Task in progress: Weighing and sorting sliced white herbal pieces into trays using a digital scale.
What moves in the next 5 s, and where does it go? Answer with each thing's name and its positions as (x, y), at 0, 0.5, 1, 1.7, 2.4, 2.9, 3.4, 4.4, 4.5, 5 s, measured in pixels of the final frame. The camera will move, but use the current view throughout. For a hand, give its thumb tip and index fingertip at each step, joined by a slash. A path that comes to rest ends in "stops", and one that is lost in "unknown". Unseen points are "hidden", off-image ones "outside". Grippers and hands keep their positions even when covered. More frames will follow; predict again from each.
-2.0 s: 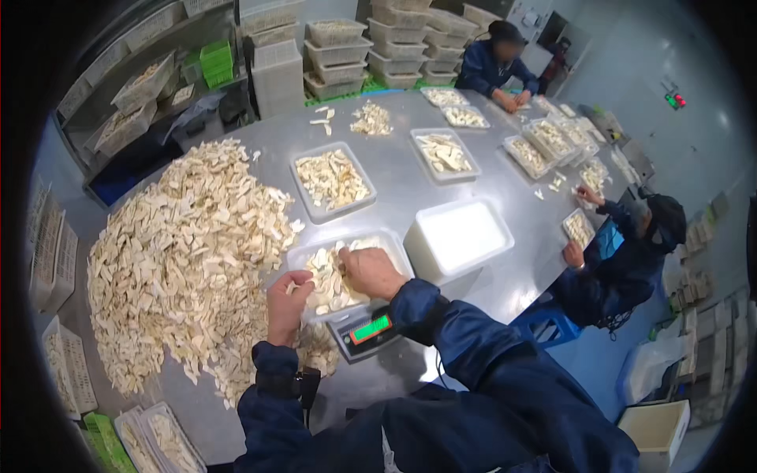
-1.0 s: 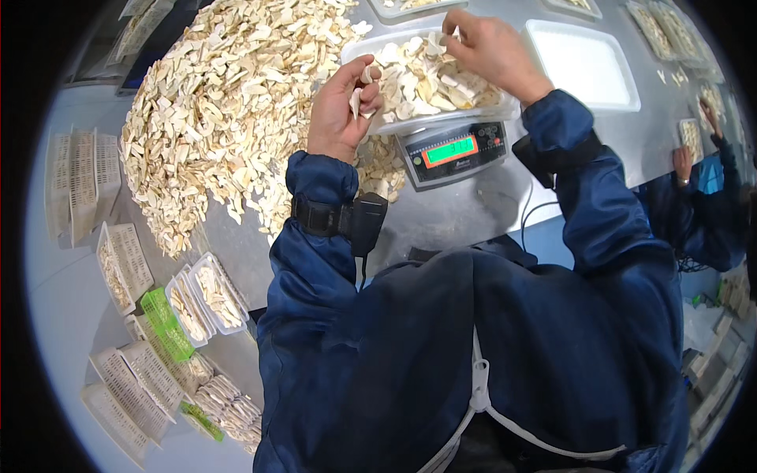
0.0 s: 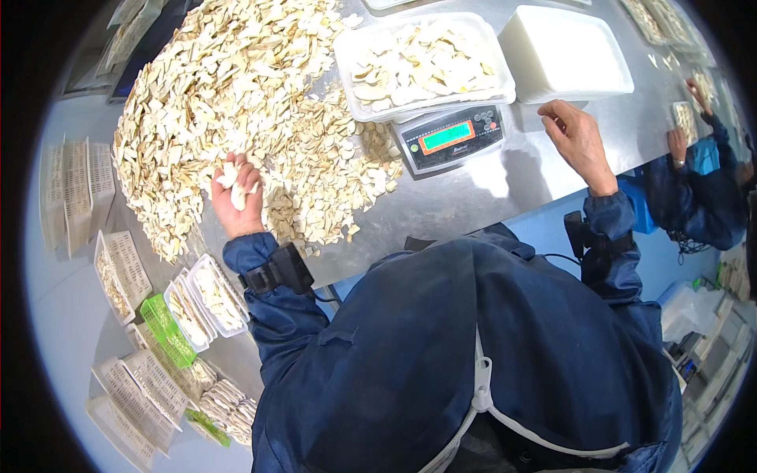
clear tray filled with herbal slices: (423, 64) (416, 65) (426, 62) (438, 73) (647, 6) (643, 15) (622, 20) (659, 23) stops
empty clear plastic tray: (574, 50) (574, 50) (574, 50) (574, 50) (574, 50) (574, 50) (574, 50) (574, 50) (576, 49) (557, 37)
left hand: (218, 168)/(228, 156) (253, 148)/(254, 134) (371, 95)/(352, 78) (342, 98)/(337, 79) (504, 77)/(488, 52) (504, 78)/(482, 61) (508, 78)/(494, 64) (527, 59)/(526, 55) (528, 65)/(528, 60) (442, 57)/(479, 62)
right hand: (549, 119)/(546, 114) (508, 76)/(512, 71) (515, 76)/(519, 71) (514, 99)/(513, 104) (666, 59)/(663, 57) (655, 45)/(654, 46) (637, 59)/(641, 58) (567, 98)/(571, 90) (567, 97)/(570, 91) (609, 83)/(607, 84)

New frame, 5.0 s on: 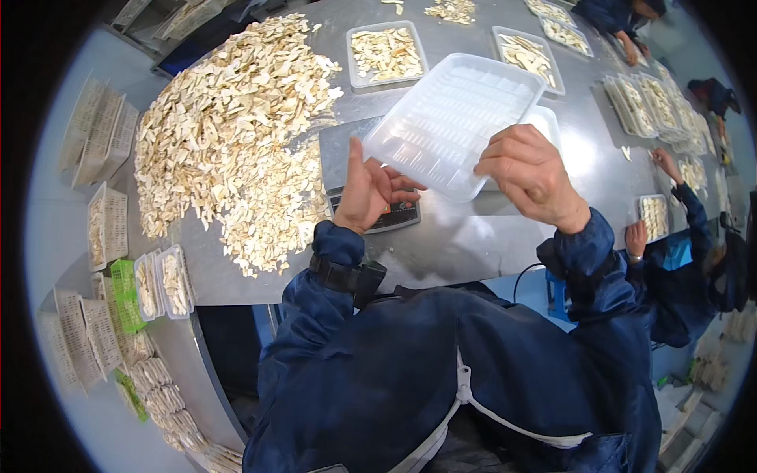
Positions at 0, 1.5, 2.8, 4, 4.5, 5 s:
empty clear plastic tray: (455, 124) (352, 141) (365, 142) stops
left hand: (363, 139)/(408, 145) (324, 170)/(321, 162) (370, 420)/(371, 419) (415, 312)/(414, 307) (439, 272)/(438, 269) (430, 274)/(429, 271)
right hand: (503, 166)/(493, 166) (538, 170)/(531, 162) (530, 174)/(522, 170) (532, 169)/(522, 164) (528, 236)/(525, 233) (516, 344)/(510, 341)

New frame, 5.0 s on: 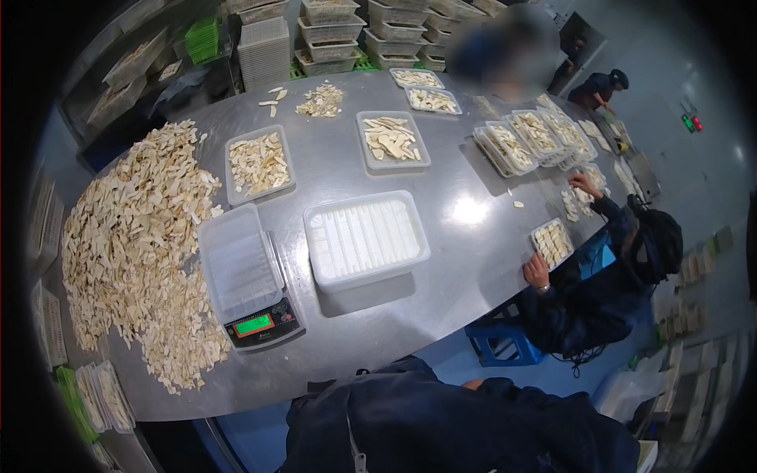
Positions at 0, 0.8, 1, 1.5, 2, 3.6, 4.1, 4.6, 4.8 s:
left hand: (329, 375)/(329, 372) outside outside outside (302, 455)/(315, 454) (336, 404)/(334, 411) (343, 405)/(337, 414) (345, 372)/(339, 377) (332, 368)/(326, 369)
right hand: (445, 408)/(440, 407) (448, 392)/(445, 392) (444, 393)/(444, 394) (451, 382)/(452, 384) (445, 379)/(447, 380) (373, 398)/(361, 393) (370, 399)/(367, 394) (377, 408)/(383, 402) (374, 394)/(362, 395)

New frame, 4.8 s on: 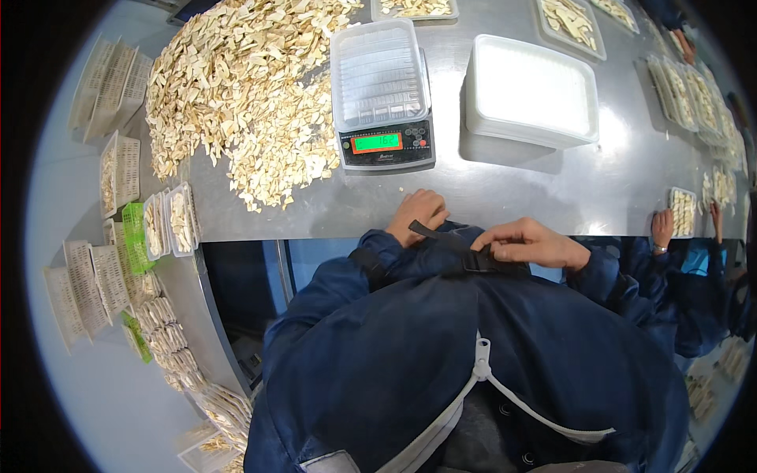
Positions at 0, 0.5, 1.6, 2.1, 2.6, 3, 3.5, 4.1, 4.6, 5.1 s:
clear plastic tray: (535, 86) (535, 86) (535, 86) (539, 81) (469, 19) (373, 49) (379, 62) stops
left hand: (448, 215)/(439, 215) (351, 368)/(352, 372) (346, 191)/(352, 187) (340, 155)/(348, 155) (344, 157)/(351, 155) (293, 194)/(298, 189) (295, 191)/(302, 189) (291, 211)/(299, 208) (287, 213)/(294, 211) (219, 247)/(219, 243)
right hand: (495, 260)/(480, 256) (535, 277)/(537, 275) (548, 129)/(547, 125) (564, 125)/(564, 118) (510, 60)/(504, 46) (382, 84)/(378, 80) (449, 140)/(452, 126) (441, 133)/(454, 117) (447, 133)/(460, 113) (434, 167)/(429, 164)

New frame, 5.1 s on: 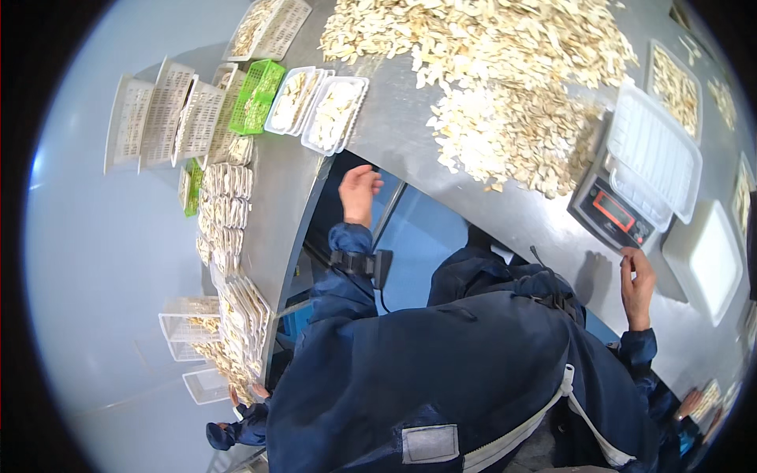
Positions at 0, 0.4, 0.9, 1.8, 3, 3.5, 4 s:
clear plastic tray: (335, 114) (335, 114) (332, 115) (658, 128) (739, 192) (746, 229) (708, 269)
batch of large white herbal slices: (334, 115) (334, 115) (332, 116) (659, 129) (654, 156) stops
left hand: (371, 173)/(371, 168) (329, 157)/(333, 163) (322, 157)/(325, 157) (592, 121)/(589, 117) (440, 115)/(464, 102) outside (573, 120)/(577, 115)
right hand: (629, 260)/(627, 253) (592, 220)/(589, 214) (564, 196)/(562, 187) (707, 186)/(701, 177) (728, 218)/(732, 215) (749, 285)/(749, 280) (722, 324)/(725, 319)

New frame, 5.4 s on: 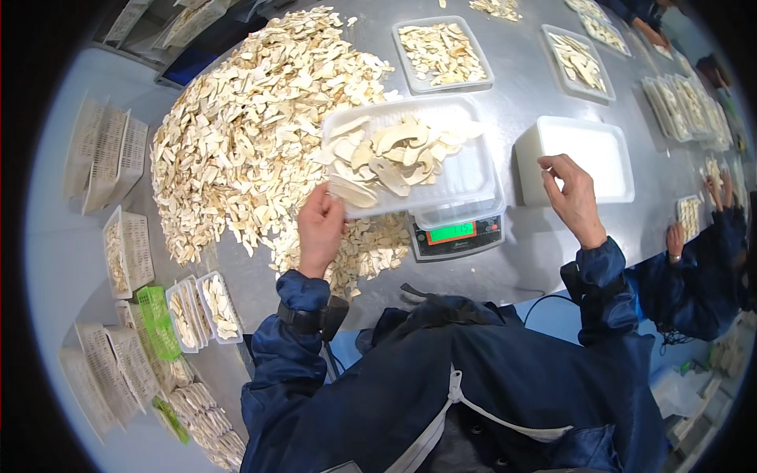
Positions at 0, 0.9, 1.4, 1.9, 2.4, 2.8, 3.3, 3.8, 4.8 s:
empty clear plastic tray: (459, 195) (459, 195) (459, 195) (471, 157) (552, 81) (463, 142) (438, 165) (456, 155) (456, 155)
clear plastic tray: (408, 155) (438, 169) (446, 185) (382, 170) (360, 166) (441, 197) (412, 184) stops
batch of large white herbal slices: (393, 156) (429, 173) (440, 189) (381, 172) (354, 163) (433, 195) (438, 168) stops
large handful of herbal slices: hidden hidden hidden hidden hidden hidden hidden (281, 212) (262, 203)
left hand: (345, 202)/(347, 187) (379, 213)/(380, 197) (383, 222)/(386, 206) (326, 225)/(324, 209) (321, 222)/(317, 208) (395, 203)/(396, 189) (269, 270)/(269, 265) (263, 244)/(230, 229) (263, 220)/(248, 193)
right hand: (549, 173)/(545, 164) (483, 184)/(477, 165) (502, 175)/(496, 153) (506, 182)/(511, 172) (612, 106)/(611, 96) (516, 98)/(509, 89) (466, 142)/(450, 133) (326, 223)/(312, 189) (270, 212)/(254, 192)

